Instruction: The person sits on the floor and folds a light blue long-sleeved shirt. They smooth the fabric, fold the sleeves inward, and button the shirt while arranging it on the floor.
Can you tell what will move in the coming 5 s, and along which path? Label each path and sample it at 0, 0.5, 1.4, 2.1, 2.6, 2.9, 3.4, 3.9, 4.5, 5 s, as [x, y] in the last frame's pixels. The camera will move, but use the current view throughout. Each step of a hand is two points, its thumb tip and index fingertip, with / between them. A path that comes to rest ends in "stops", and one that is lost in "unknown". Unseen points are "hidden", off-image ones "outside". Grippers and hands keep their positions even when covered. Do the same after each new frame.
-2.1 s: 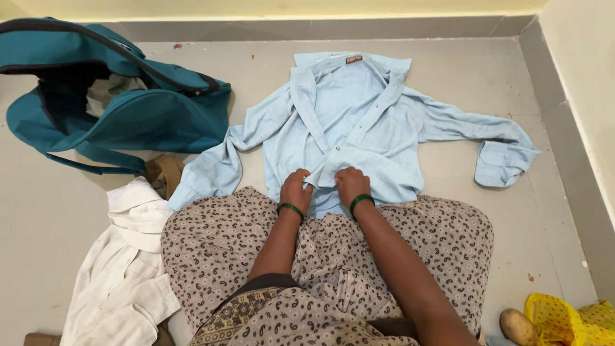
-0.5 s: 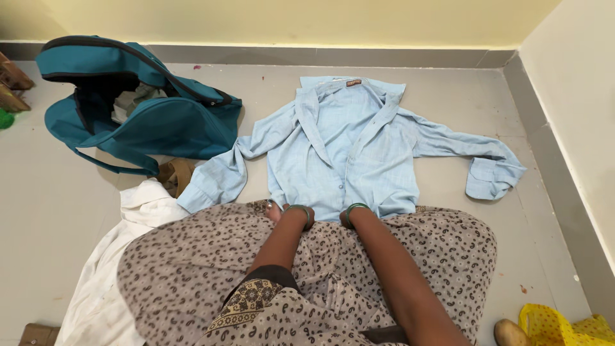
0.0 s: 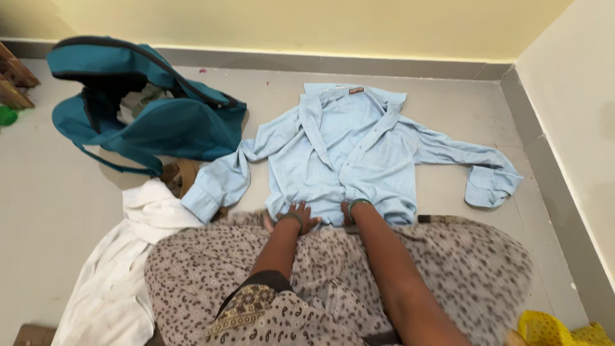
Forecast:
light blue long-sleeved shirt: [344, 159] [339, 165] [330, 155] [327, 156] [320, 139] [329, 137] [325, 130] [326, 145] [332, 145] [331, 144]
left hand: [319, 219]/[310, 209] [308, 232]/[301, 227] [307, 202]/[306, 194] [308, 213]/[303, 198] [310, 215]/[305, 197] [313, 216]/[307, 201] [311, 214]/[306, 197] [311, 202]/[297, 196] [312, 207]/[300, 197] [311, 201]/[300, 193]
right hand: [340, 224]/[351, 221] [335, 233]/[349, 227] [303, 140]/[305, 142] [324, 80]/[328, 83] [298, 83]/[297, 71] [265, 102]/[267, 98] [266, 86]/[268, 75] [382, 93]/[386, 90] [370, 83]/[380, 79] [344, 84]/[356, 81]

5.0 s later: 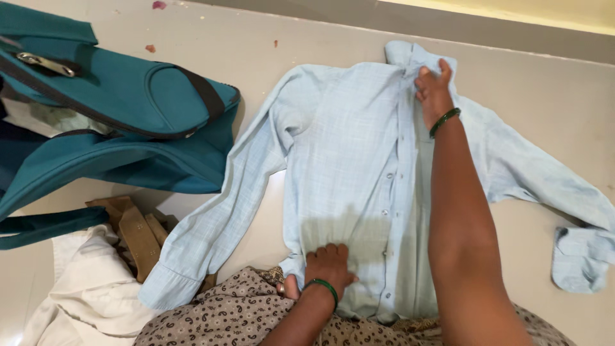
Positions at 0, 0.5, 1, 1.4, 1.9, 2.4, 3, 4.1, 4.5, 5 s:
light blue long-sleeved shirt: [389, 183] [388, 193] [387, 199] [384, 190] [384, 185] [379, 190] [395, 198] [392, 206] [388, 208] [393, 212]
left hand: [356, 278]/[338, 255] [342, 270]/[348, 251] [355, 318]/[384, 300] [359, 316]/[380, 298] [359, 319]/[379, 298] [337, 292]/[335, 244] [298, 265]/[288, 259] [262, 276]/[256, 270] [253, 279]/[258, 263] [259, 280]/[259, 273]
right hand: [423, 72]/[440, 62] [410, 232]/[408, 221] [387, 226]/[402, 213] [403, 200]/[409, 205] [377, 190]/[380, 181] [385, 172]/[403, 149] [462, 278]/[476, 272] [478, 292]/[483, 289] [435, 335]/[440, 312] [459, 310]/[454, 308]

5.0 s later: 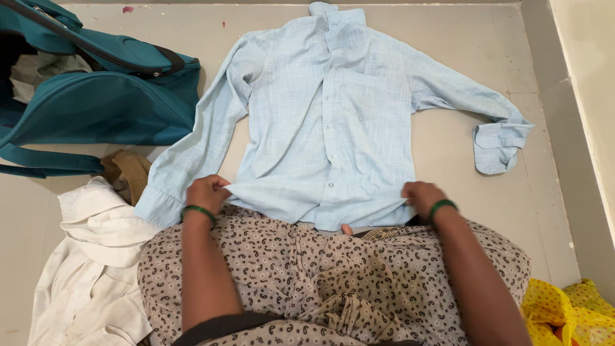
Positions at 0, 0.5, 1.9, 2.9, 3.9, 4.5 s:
left hand: [230, 192]/[229, 188] [219, 206]/[227, 204] [287, 221]/[295, 209] [273, 191]/[280, 184] [290, 210]/[295, 197] [325, 237]/[326, 235]
right hand: [408, 198]/[405, 199] [406, 213]/[400, 208] [346, 218]/[352, 211] [343, 218]/[341, 216] [364, 191]/[360, 186] [354, 212]/[348, 208]

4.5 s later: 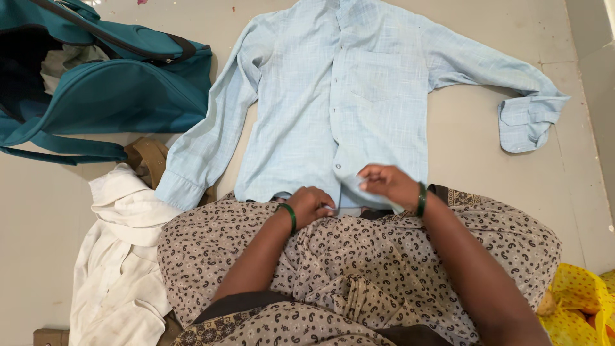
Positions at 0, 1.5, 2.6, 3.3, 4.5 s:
light blue long-sleeved shirt: [338, 102] [331, 81] [311, 61] [326, 74] [322, 78]
left hand: [332, 214]/[333, 212] [338, 189]/[345, 192] [339, 193]/[344, 195] [307, 136]/[266, 126] [300, 142]/[258, 123]
right hand: [361, 188]/[356, 185] outside [219, 29]/[230, 7] [340, 8]/outside [366, 153]/[373, 119]

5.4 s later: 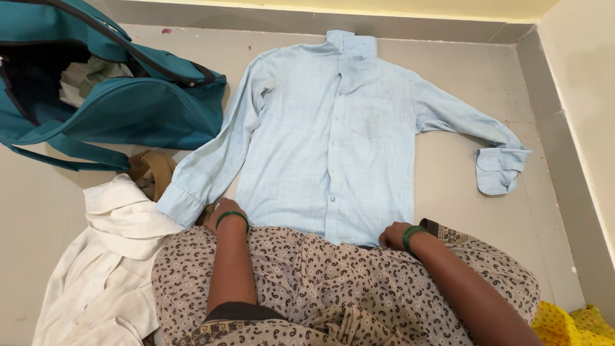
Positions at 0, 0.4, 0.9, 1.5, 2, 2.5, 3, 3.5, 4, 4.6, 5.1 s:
left hand: [238, 212]/[222, 204] [256, 176]/[234, 169] [244, 164]/[235, 169] [249, 206]/[221, 196] [250, 218]/[225, 211] [247, 185]/[243, 185] [242, 207]/[236, 201] [251, 208]/[237, 207] [249, 180]/[235, 171] [291, 203]/[292, 184] [300, 219]/[293, 215]
right hand: [390, 247]/[384, 249] [416, 192]/[417, 192] [405, 185]/[415, 190] [403, 226]/[421, 222] [409, 240]/[428, 235] [407, 219]/[414, 218] [429, 212]/[430, 207] [395, 219]/[408, 204] [376, 200]/[380, 192] [358, 208]/[361, 197] [352, 240]/[357, 234]

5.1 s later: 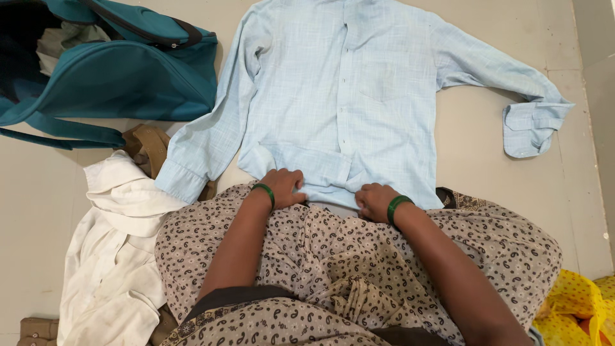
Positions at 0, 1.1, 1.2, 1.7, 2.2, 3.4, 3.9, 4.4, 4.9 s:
left hand: [302, 196]/[294, 191] [285, 213]/[289, 208] [285, 213]/[286, 210] [268, 205]/[268, 194] [251, 202]/[231, 185] [280, 189]/[277, 171] [289, 198]/[290, 193] [313, 202]/[324, 193] [329, 196]/[324, 204]
right hand: [359, 215]/[364, 209] [373, 204]/[367, 192] [373, 206]/[364, 191] [356, 210]/[334, 187] [400, 216]/[402, 214] [371, 197]/[374, 182] [374, 213]/[359, 212] [347, 221]/[335, 210] [355, 128]/[349, 123]

